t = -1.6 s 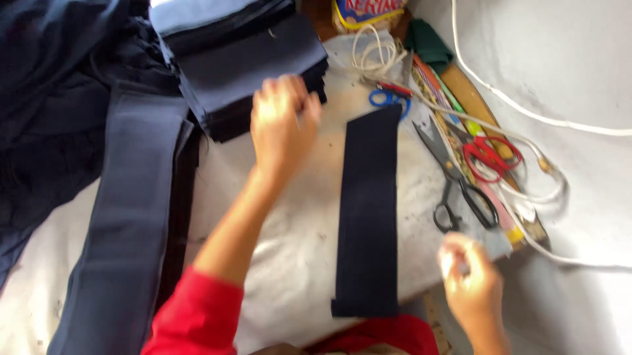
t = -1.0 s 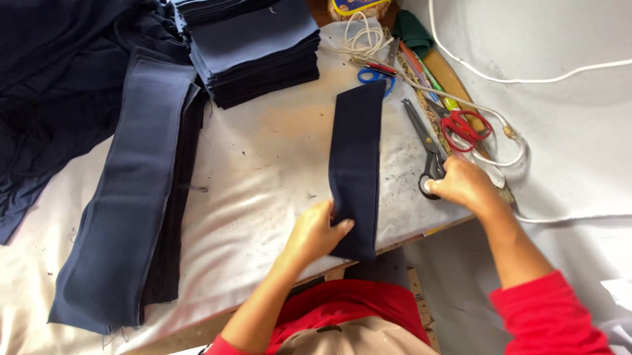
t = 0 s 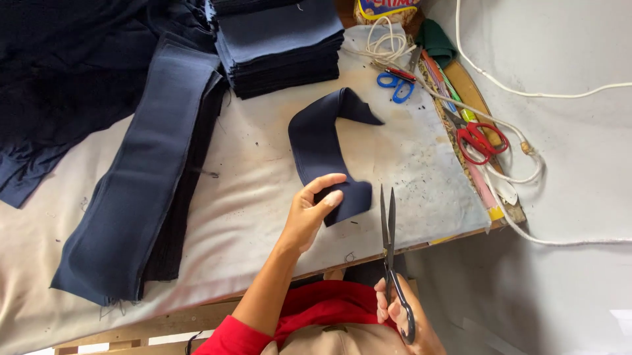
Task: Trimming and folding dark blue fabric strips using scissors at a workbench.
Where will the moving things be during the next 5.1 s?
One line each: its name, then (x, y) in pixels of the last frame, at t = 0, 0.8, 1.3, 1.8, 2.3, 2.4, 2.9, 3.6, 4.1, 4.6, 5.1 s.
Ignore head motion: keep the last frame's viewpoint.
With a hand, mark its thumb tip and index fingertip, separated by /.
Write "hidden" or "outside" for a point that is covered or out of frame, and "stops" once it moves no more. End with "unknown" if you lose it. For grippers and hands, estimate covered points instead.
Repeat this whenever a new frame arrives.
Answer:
dark blue fabric strip: (318, 148) (332, 162) (332, 162) (332, 162) (332, 162) (332, 161) (334, 161) (337, 162) (337, 162) (338, 166) (337, 155)
large black tailor's scissors: (390, 254) (381, 274) (384, 268) (386, 270) (385, 269) (385, 270) (385, 268) (384, 261) (381, 260) (380, 250) (377, 244)
left hand: (341, 195)/(344, 179) (350, 226)/(353, 210) (348, 227)/(355, 206) (349, 228)/(354, 203) (350, 228)/(354, 202) (349, 228)/(354, 201) (351, 230)/(352, 197) (353, 233)/(356, 202) (352, 228)/(353, 199) (352, 230)/(347, 191) (347, 202)/(350, 187)
right hand: (390, 304)/(375, 291) (390, 319)/(370, 317) (393, 316)/(374, 313) (392, 316)/(379, 319) (387, 313)/(381, 321) (384, 314)/(382, 323) (386, 313)/(381, 320) (379, 302)/(381, 316) (376, 299)/(378, 311) (376, 281)/(374, 295) (371, 282)/(378, 299)

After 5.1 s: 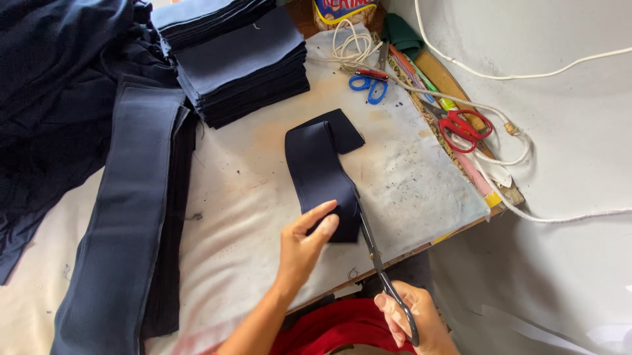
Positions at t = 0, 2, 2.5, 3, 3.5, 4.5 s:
large black tailor's scissors: (375, 256) hidden (370, 249) stops
left hand: (336, 220)/(336, 203) (322, 210)/(320, 184) (326, 225)/(323, 178) (327, 224)/(323, 179) (323, 214)/(323, 181) (327, 221)/(322, 176)

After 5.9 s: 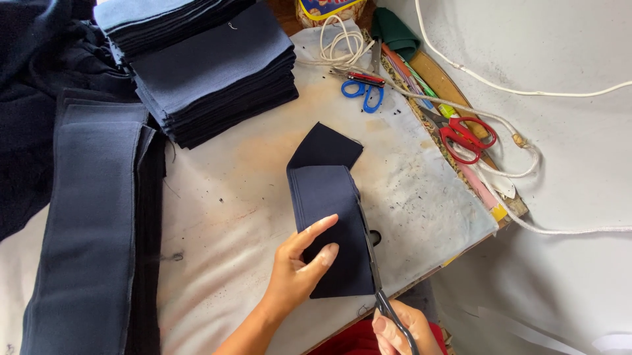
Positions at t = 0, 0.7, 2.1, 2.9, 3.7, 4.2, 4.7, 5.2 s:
dark blue fabric strip: (328, 205) (338, 220) (342, 233) (346, 241) (341, 247) (348, 252) (349, 253) (346, 249)
left hand: (333, 251)/(334, 218) (340, 271)/(336, 210) (342, 267)/(334, 210) (345, 275)/(335, 210) (336, 256)/(336, 213) (344, 275)/(335, 210) stops
right hand: (375, 314)/(382, 335) (376, 311)/(386, 336) (375, 315)/(387, 341) (387, 318)/(378, 332) (379, 316)/(380, 334) (384, 313)/(378, 328) (378, 314)/(388, 344) (391, 326)/(376, 331)

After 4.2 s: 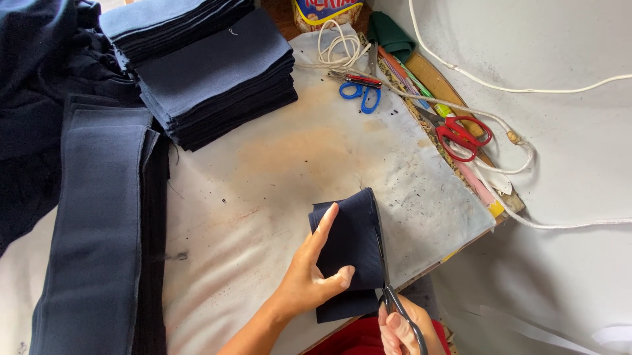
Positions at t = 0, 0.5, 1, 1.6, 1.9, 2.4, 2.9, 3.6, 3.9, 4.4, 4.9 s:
dark blue fabric strip: (349, 248) (349, 250) (347, 246) (347, 253) (344, 255) (350, 255) (350, 253) (355, 258) (355, 259) (269, 216) (268, 218)
large black tailor's scissors: (385, 277) (386, 280) (385, 280) (386, 282) (382, 282) (387, 280) (387, 278) (390, 267) (389, 267) (419, 177) (416, 170)
thin dark fabric offcut: (375, 234) (375, 234) (375, 234) (375, 234) (375, 234) (375, 234) (375, 234) (375, 234) (375, 234) (375, 234) (327, 251)
left hand: (345, 271)/(336, 208) (345, 268)/(334, 207) (345, 268)/(335, 207) (346, 267)/(332, 206) (342, 250)/(330, 206) (351, 272)/(334, 206) (351, 272)/(334, 207) (354, 280)/(344, 215) (354, 280)/(343, 215) (216, 202)/(175, 167) (212, 192)/(187, 157)
right hand: (385, 309)/(380, 325) (380, 310)/(390, 340) (392, 321)/(378, 327) (380, 312)/(390, 341) (378, 319)/(384, 337) (391, 322)/(382, 328) (382, 311)/(388, 332) (387, 296)/(385, 316) (380, 296)/(392, 322) (423, 211)/(436, 199) (366, 232)/(353, 227)

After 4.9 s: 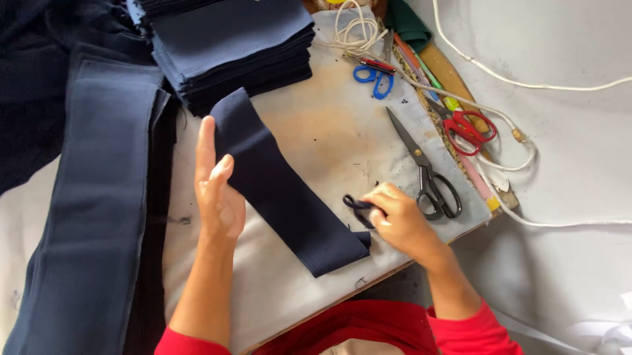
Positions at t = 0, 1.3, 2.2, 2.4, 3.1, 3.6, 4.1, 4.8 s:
dark blue fabric strip: (279, 189) (287, 192) (291, 170) (296, 170) (309, 177) (305, 188) (304, 192) (305, 193)
left hand: (227, 157)/(203, 119) (242, 162)/(244, 127) (273, 164)/(268, 144) (279, 170)/(277, 152) (281, 179)/(284, 141) (276, 171)/(263, 142) (278, 171)/(288, 151) (280, 170)/(291, 151)
right hand: (372, 213)/(359, 207) (362, 231)/(338, 211) (321, 148)/(293, 131) (321, 144)/(306, 137) (326, 148)/(321, 149) (302, 167)/(305, 157) stops

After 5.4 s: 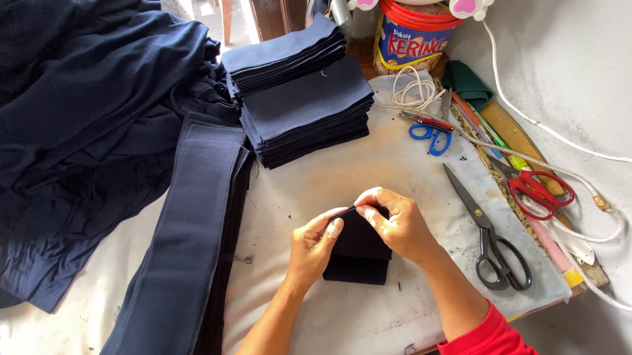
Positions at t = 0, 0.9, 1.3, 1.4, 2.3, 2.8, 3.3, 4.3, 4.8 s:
dark blue fabric strip: (357, 246) (357, 245) (357, 248) (348, 241) (347, 234) (347, 238) (358, 242) (346, 238) (343, 240)
left hand: (338, 220)/(346, 209) (329, 222)/(340, 215) (342, 226)/(345, 219) (318, 216)/(321, 209) (288, 198)/(288, 194) (301, 207)/(299, 195) (335, 216)/(336, 204) (396, 265)/(393, 252) (400, 262)/(398, 249)
right hand: (359, 208)/(357, 206) (379, 214)/(375, 203) (366, 226)/(367, 212) (355, 233)/(362, 209) (398, 251)/(392, 240) (375, 265)/(388, 227) (398, 288)/(403, 256) (408, 257)/(411, 251) (496, 271)/(503, 255)

